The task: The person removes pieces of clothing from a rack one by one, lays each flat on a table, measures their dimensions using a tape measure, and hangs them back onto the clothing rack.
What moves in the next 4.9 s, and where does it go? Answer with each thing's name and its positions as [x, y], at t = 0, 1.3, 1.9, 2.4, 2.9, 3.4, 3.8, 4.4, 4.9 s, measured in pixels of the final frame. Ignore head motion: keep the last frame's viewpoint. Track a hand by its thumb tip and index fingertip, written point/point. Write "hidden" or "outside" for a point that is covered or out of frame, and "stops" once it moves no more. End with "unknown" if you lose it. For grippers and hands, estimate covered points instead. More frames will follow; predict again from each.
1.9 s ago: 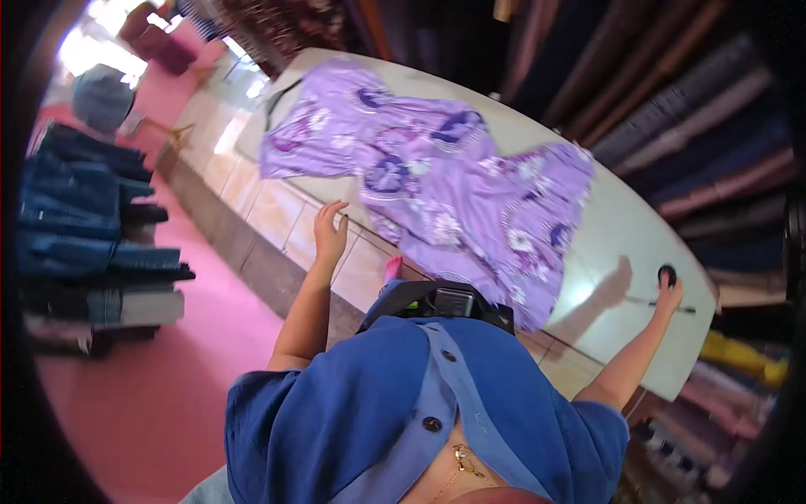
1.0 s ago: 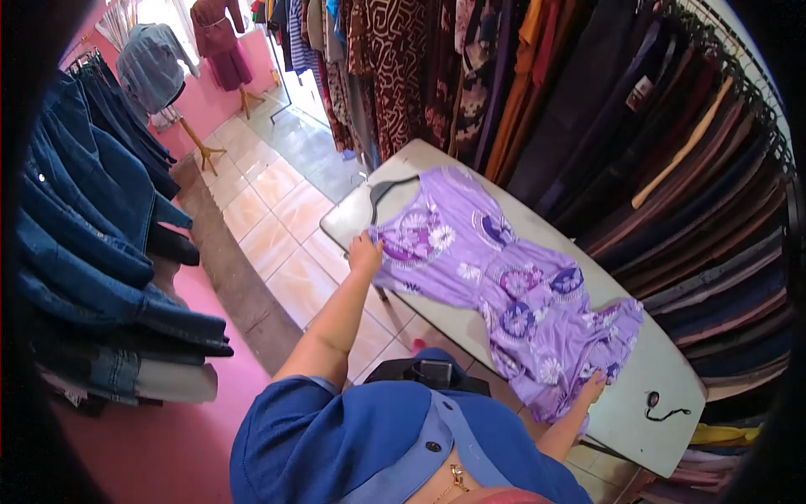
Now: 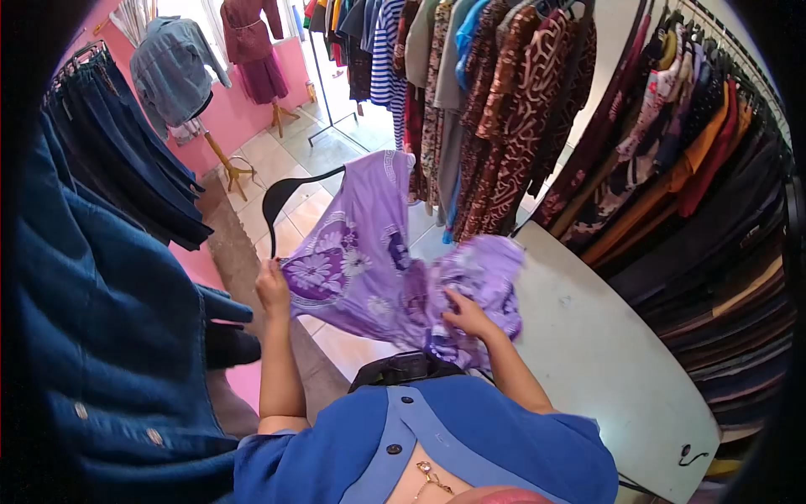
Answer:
purple floral dress on hanger: [397, 277] [477, 152] [452, 111] [428, 50] [475, 47] [484, 12] stops
blue floral dress on hanger: [466, 44] [466, 44] [497, 63] [455, 49] [449, 34] [449, 25] [469, 39] [443, 105] [425, 79]
green lettered T-shirt dress on hanger: [447, 82] [447, 82] [473, 94] [427, 72] [415, 55] [416, 39] stops
left hand: [276, 258]/[279, 263] outside/[465, 2] [510, 9]/[518, 3] outside [435, 2]/[454, 7] [376, 145]/[382, 150] [347, 167]/[350, 172] [351, 181]/[354, 183] [397, 191]/[405, 193]
right hand: [450, 311]/[453, 283] [544, 149]/[558, 147] [440, 79]/[456, 72] outside outside outside outside [425, 80]/[438, 76] [428, 32]/[437, 28]

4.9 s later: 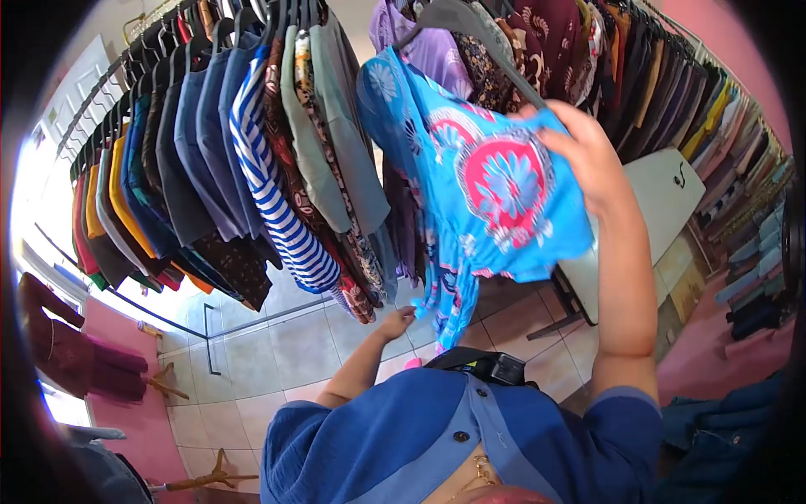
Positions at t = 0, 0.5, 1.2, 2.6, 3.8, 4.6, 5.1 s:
blue floral dress on hanger: [479, 195] [405, 106] [410, 96] [410, 96] hidden hidden hidden
green lettered T-shirt dress on hanger: [353, 151] [353, 151] [356, 107] [680, 317] [709, 198] [648, 206] [648, 212]
right hand: [539, 133]/[521, 118] [413, 21]/[416, 15] [366, 38]/[359, 37] [748, 308]/[745, 305] [737, 168]/[735, 164] [651, 165]/[652, 154] [665, 173]/[666, 163]

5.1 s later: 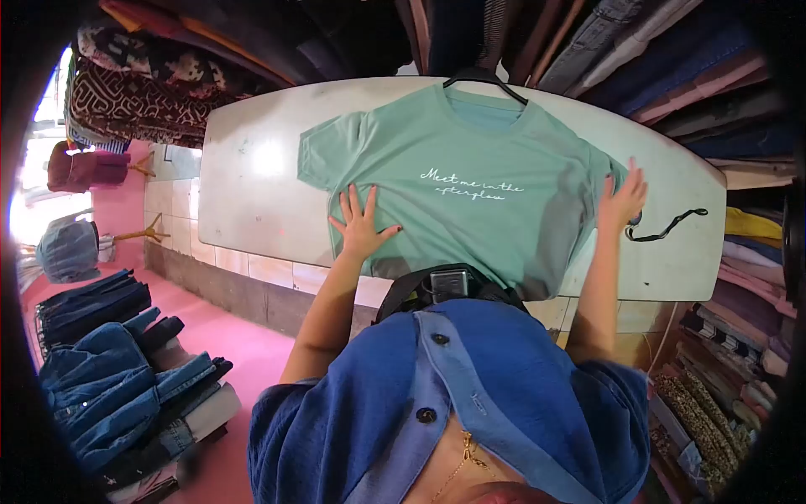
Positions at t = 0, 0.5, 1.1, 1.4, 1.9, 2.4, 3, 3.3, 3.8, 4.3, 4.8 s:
green lettered T-shirt dress on hanger: [463, 202] [455, 204] [450, 198] [450, 198] [450, 205] [444, 196] stops
black tape measure with strap: [635, 217] [635, 217] [631, 209] [654, 250] [586, 239] [603, 252] [454, 189] [416, 198] [409, 189] [409, 187] [486, 193]
left hand: [398, 231]/[372, 188] [338, 171]/[334, 154] [319, 160]/[309, 141] [315, 225]/[307, 218] [311, 226]/[303, 216] [334, 173]/[330, 152] [375, 195]/[380, 180] [394, 195]/[407, 193] [342, 173]/[341, 171] stops
right hand: [603, 175]/[625, 161] [560, 185]/[577, 167] [631, 208]/[640, 196] [646, 245]/[651, 240] [581, 240]/[586, 226] [611, 250]/[609, 233] [454, 196]/[459, 187] [417, 206]/[421, 192] [412, 195]/[418, 183] [415, 194]/[421, 183] [487, 201]/[494, 191]

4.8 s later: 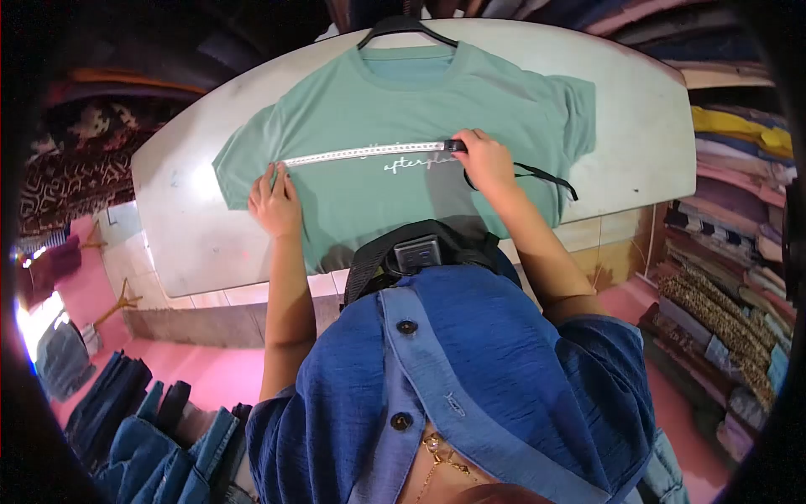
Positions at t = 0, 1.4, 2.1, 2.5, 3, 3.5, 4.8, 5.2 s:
green lettered T-shirt dress on hanger: [409, 170] [409, 170] [409, 170] [405, 169] [399, 184] [410, 186] stops
black tape measure with strap: [456, 146] [575, 141] [574, 139] [573, 126] [527, 96] [472, 106] [457, 90] [459, 89]
left hand: [286, 177]/[283, 165] [284, 178]/[281, 165] [296, 123]/[291, 101] [283, 129]/[283, 109] [273, 180]/[265, 164] [366, 145]/[364, 128] [362, 103]/[355, 102] [362, 103]/[355, 106]
right hand: [457, 154]/[462, 142] [569, 146]/[569, 133] [570, 143]/[574, 129] [566, 126]/[573, 123] [526, 94]/[537, 89] [470, 114]/[474, 98] [459, 95]/[461, 85] [460, 93]/[463, 84]

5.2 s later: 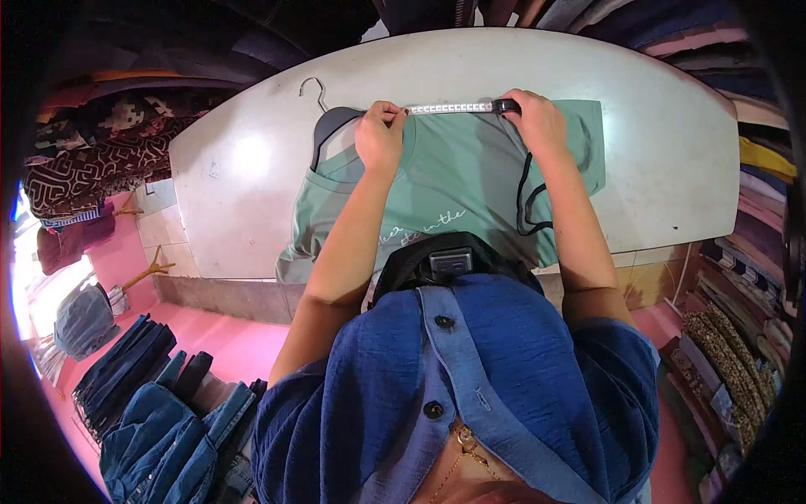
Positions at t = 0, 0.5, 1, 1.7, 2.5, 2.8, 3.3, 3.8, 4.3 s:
black tape measure with strap: [506, 107] [519, 107] [578, 119] [616, 110] [617, 108] [617, 119] [687, 278] [590, 177] [589, 194]
left hand: [403, 113]/[396, 115] [408, 112]/[404, 106] [492, 109]/[495, 98] [490, 108]/[486, 105] [488, 107]/[484, 104] [490, 109]/[484, 95] [502, 112]/[502, 99] [581, 151]/[578, 159] [556, 101]/[550, 96]
right hand: [507, 112]/[510, 102] [519, 114]/[524, 100] [576, 125]/[580, 109] [611, 115]/[612, 104] [613, 113]/[614, 102] [617, 124]/[620, 115] [682, 272]/[688, 270] [589, 179]/[600, 179] [587, 194]/[598, 194]

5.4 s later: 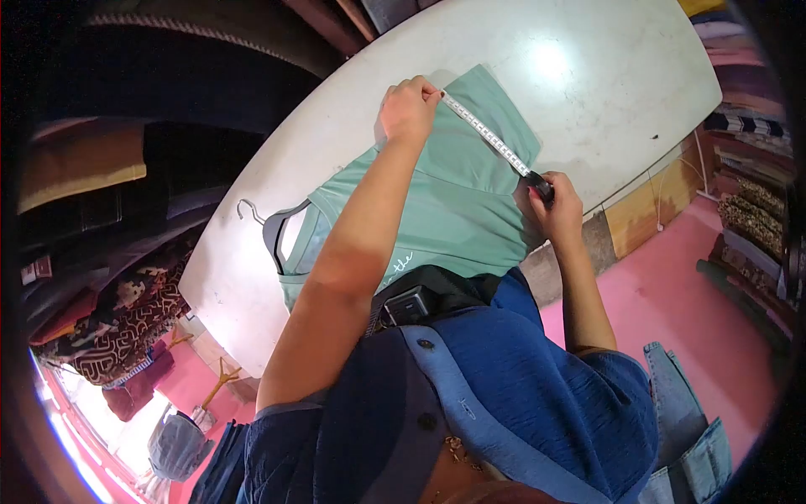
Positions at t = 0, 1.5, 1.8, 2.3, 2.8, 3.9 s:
green lettered T-shirt dress on hanger: [435, 220] [383, 210] [314, 220] [342, 225] [374, 220] [374, 220]
black tape measure with strap: [539, 185] hidden [171, 53] [730, 40] [701, 245] [614, 123]
left hand: [439, 97]/[432, 95] [247, 370]/[241, 351] [241, 361]/[243, 352] [257, 345]/[263, 346] [286, 316]/[264, 323] [356, 358]/[334, 365]

